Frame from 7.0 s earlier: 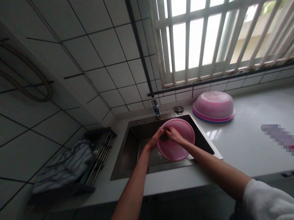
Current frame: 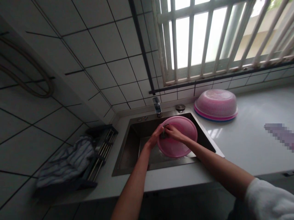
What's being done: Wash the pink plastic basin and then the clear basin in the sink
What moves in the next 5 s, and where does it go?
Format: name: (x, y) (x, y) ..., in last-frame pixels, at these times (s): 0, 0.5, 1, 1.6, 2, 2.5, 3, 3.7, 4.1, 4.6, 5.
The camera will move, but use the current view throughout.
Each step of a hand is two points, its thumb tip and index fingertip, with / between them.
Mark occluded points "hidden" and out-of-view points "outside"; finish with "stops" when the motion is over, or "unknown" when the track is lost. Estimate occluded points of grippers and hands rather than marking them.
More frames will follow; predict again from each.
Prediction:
green scouring sponge: (164, 133) (163, 134) (162, 135) (163, 136) (162, 139) (162, 141) (162, 144) (165, 131) (163, 137) (165, 131) (163, 137)
right hand: (163, 131)/(164, 134) (162, 131)/(164, 134) (162, 132)/(163, 135) (162, 132)/(164, 135) (162, 134)/(163, 136) (162, 139)/(164, 141) (161, 141)/(163, 144) (164, 128)/(165, 131) (162, 133)/(163, 136) (165, 128)/(165, 131) (162, 133)/(164, 136)

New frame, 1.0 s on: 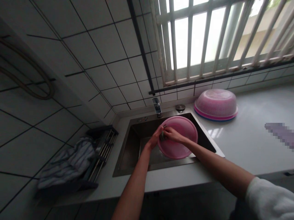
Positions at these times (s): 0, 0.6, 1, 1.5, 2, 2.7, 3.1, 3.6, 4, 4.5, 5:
green scouring sponge: (162, 135) (163, 136) (162, 139) (162, 141) (162, 144) (165, 131) (163, 137) (165, 131) (163, 137) (166, 130) (167, 128)
right hand: (162, 132)/(163, 135) (162, 132)/(164, 135) (162, 134)/(163, 136) (162, 139)/(164, 141) (161, 142)/(163, 144) (164, 128)/(165, 131) (162, 133)/(163, 136) (165, 128)/(165, 131) (162, 133)/(164, 136) (166, 127)/(166, 129) (167, 125)/(167, 127)

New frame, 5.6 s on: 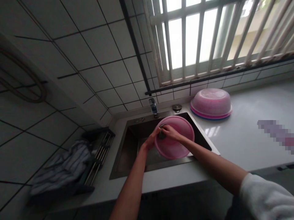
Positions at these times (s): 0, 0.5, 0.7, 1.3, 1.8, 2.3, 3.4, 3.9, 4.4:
green scouring sponge: (161, 133) (159, 139) (161, 138) (161, 131) (162, 131) (161, 134) (160, 134) (159, 139) (164, 134)

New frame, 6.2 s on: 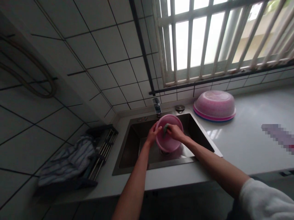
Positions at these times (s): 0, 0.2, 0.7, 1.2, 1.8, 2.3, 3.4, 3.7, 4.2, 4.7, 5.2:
pink plastic basin: (170, 134) (166, 139) (166, 142) (166, 140) (169, 142) (169, 143) (167, 144) (169, 144) (169, 140) (166, 141) (168, 142)
green scouring sponge: (165, 129) (166, 124) (167, 125) (169, 123) (166, 125) (166, 126) (166, 126) (166, 126) (171, 123) (168, 124) (166, 126)
left hand: (162, 127)/(161, 122) (162, 130)/(160, 124) (160, 130)/(161, 128) (159, 129)/(161, 124) (160, 129)/(163, 126) (161, 130)/(164, 127) (160, 129)/(162, 124) (161, 130)/(164, 125) (158, 128)/(159, 125) (157, 128)/(160, 125) (159, 129)/(162, 126)
right hand: (168, 130)/(167, 131) (166, 128)/(164, 127) (170, 127)/(166, 126) (170, 124)/(168, 125) (170, 125)/(167, 127) (170, 127)/(167, 129) (169, 127)/(166, 128) (170, 127)/(166, 128) (172, 124)/(169, 125) (171, 125)/(168, 126) (169, 126)/(166, 126)

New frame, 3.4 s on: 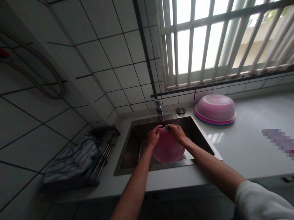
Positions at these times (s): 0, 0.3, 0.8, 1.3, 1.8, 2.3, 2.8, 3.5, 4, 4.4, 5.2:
green scouring sponge: (167, 128) (168, 128) (172, 125) (170, 126) (167, 127) (167, 129) (167, 128) (166, 130) (168, 128) (173, 125) (171, 124)

